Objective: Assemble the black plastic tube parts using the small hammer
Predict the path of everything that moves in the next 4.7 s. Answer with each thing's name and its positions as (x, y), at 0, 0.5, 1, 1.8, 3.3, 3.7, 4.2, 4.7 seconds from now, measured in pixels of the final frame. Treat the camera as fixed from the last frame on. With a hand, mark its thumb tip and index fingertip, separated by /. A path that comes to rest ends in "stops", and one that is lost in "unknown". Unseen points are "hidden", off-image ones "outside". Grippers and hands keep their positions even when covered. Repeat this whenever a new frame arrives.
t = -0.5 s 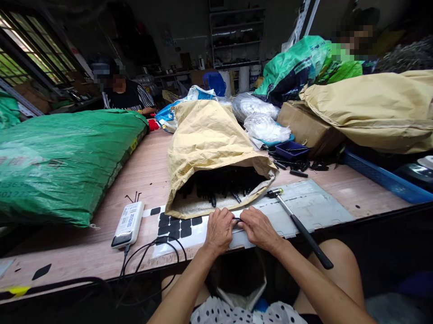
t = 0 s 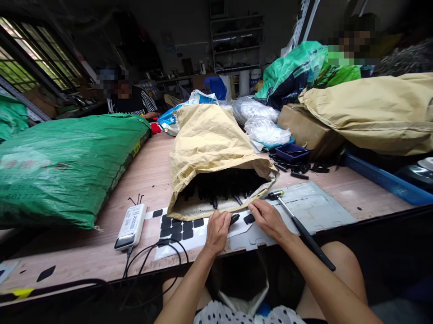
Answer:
small hammer with black handle: (302, 229) (302, 229) (302, 229) (302, 229) (261, 234) (276, 228) (304, 230) (305, 230)
black plastic tube part: (233, 220) (243, 230) hidden hidden hidden hidden hidden hidden
black plastic tube part: hidden hidden hidden (229, 211) (232, 218) (234, 217) (234, 218) (237, 217)
left hand: (229, 214)/(233, 223) (240, 227)/(242, 233) (242, 274)/(241, 282) (230, 215)/(230, 212) (234, 222)/(235, 218) (235, 221)/(235, 218) stops
right hand: (250, 206)/(251, 213) (253, 202)/(253, 207) (253, 204)/(254, 209) (252, 204)/(255, 209) (254, 225)/(246, 210) (268, 219)/(262, 203) (268, 209)/(264, 200) (243, 218)/(240, 217)

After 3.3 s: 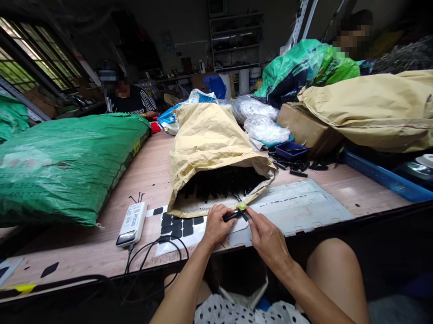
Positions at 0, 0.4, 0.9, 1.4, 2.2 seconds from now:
small hammer with black handle: (259, 230) (274, 224) (302, 226) stops
right hand: (252, 221)/(245, 207) (266, 216)/(261, 200) (267, 207)/(263, 197) (241, 215)/(239, 215) (241, 222)/(245, 223)

